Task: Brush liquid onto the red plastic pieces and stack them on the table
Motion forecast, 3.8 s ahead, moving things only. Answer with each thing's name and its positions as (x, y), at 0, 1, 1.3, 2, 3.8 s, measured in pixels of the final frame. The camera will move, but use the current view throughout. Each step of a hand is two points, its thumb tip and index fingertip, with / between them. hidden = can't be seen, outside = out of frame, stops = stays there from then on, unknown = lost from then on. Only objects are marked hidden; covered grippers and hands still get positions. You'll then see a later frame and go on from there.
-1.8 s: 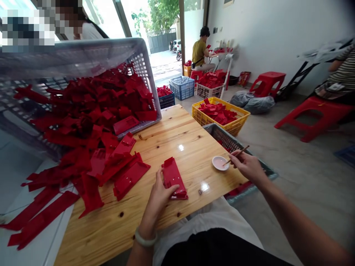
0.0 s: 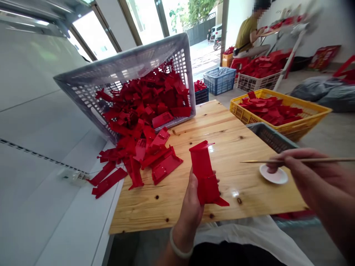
thin wooden brush: (297, 160) (266, 185) (260, 167) (248, 164) (327, 163)
red plastic piece: (206, 174) (205, 175) (206, 178) (204, 178) (221, 151)
left hand: (193, 173)/(205, 167) (196, 178)/(198, 165) (190, 175)/(208, 170) (186, 172)/(216, 177) (152, 159)/(147, 152)
right hand: (287, 158)/(281, 157) (237, 184)/(229, 180) (241, 169)/(235, 168) (237, 163)/(234, 165) (305, 161)/(307, 165)

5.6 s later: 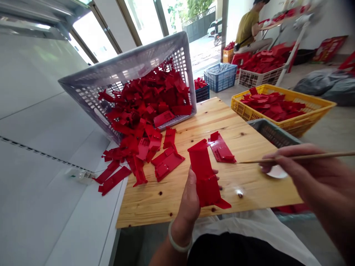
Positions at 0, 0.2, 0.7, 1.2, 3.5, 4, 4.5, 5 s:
thin wooden brush: hidden (278, 167) (264, 179) (255, 157) hidden (296, 156) (297, 155) (335, 150)
red plastic piece: (205, 174) (206, 174) (205, 174) (205, 176) (211, 142) stops
red plastic piece: (169, 163) (169, 163) (169, 163) (169, 163) hidden (169, 164) (188, 169) (200, 169)
left hand: (189, 169)/(211, 168) (193, 170)/(209, 165) (194, 171)/(208, 167) (189, 168)/(217, 173) unknown

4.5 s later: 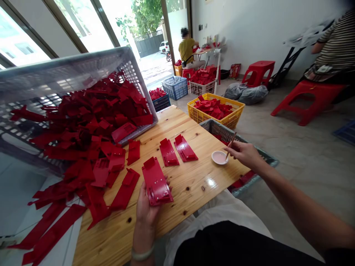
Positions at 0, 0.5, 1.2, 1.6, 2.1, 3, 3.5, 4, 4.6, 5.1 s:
thin wooden brush: (231, 146) (245, 138) (211, 161) (204, 153) (198, 153) (228, 145) (234, 144) (239, 143) (233, 148) (224, 156)
red plastic piece: (156, 182) (166, 179) (172, 182) (172, 181) (170, 181) (178, 148) (181, 147) stops
red plastic piece: (125, 190) (125, 190) (125, 190) (125, 190) (125, 190) (125, 190) (126, 189) (127, 187) (166, 186) (170, 191)
left hand: (148, 182)/(157, 174) (150, 175)/(171, 173) (160, 182)/(168, 167) (154, 179)/(177, 171) (151, 176)/(182, 178) (174, 140)/(174, 140) unknown
right hand: (224, 147)/(229, 152) (228, 140)/(228, 142) (192, 171)/(189, 172) (192, 159)/(190, 161) (188, 158)/(187, 162) (220, 146)/(219, 146) unknown

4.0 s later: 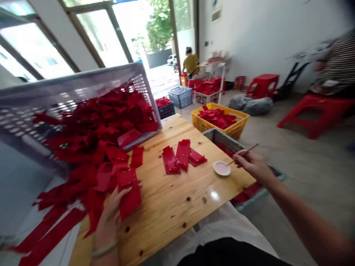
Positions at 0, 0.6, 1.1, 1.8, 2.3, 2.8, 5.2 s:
thin wooden brush: (242, 154) (236, 159) (224, 166) (202, 180) (209, 176) (206, 173) (235, 160)
red plastic piece: (129, 192) (166, 194) (172, 198) (176, 198) (176, 196) (177, 197) (189, 154)
red plastic piece: (95, 212) (95, 212) (95, 212) (95, 212) (95, 212) (95, 212) (136, 190)
left hand: (136, 187)/(133, 178) (156, 180)/(170, 179) (155, 185)/(184, 187) (159, 181)/(188, 186) (158, 182)/(188, 187) (159, 183)/(188, 185) (144, 195)/(134, 185)
right hand: (235, 156)/(237, 159) (227, 159)/(231, 164) (213, 166)/(213, 167) (183, 184)/(181, 183) (188, 181)/(186, 179) (188, 178)/(185, 179) (228, 160)/(230, 164)

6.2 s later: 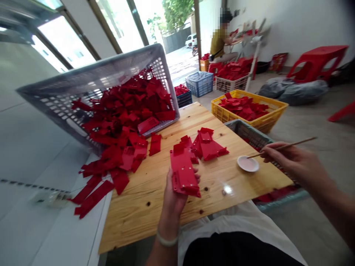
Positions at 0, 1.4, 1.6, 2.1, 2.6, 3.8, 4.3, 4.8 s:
thin wooden brush: (282, 147) (235, 158) (226, 156) (226, 157) (226, 159) hidden hidden (261, 154)
red plastic piece: (184, 171) (186, 182) (188, 182) (192, 179) (194, 178) (184, 150) (187, 146) (187, 146)
red plastic piece: (155, 144) (155, 144) (155, 144) (155, 144) (155, 144) (155, 144) (162, 165) (164, 172)
left hand: (172, 165)/(189, 167) (183, 178)/(196, 172) (181, 177)/(200, 176) (178, 175)/(201, 177) (177, 175)/(203, 178) (181, 148)/(177, 145) (163, 161)/(160, 162) (169, 173)/(163, 167)
right hand: (261, 149)/(260, 150) (218, 162)/(215, 163) (216, 159)/(213, 162) stops

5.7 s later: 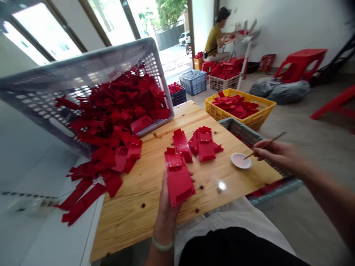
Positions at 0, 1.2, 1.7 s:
thin wooden brush: (265, 146) (239, 175) (230, 168)
red plastic piece: (179, 177) (191, 189) (192, 188)
left hand: (168, 170)/(182, 169) (176, 174)/(201, 178) (177, 175)/(199, 176)
right hand: (251, 149)/(252, 151) (214, 176)/(210, 174) (213, 172)/(210, 171)

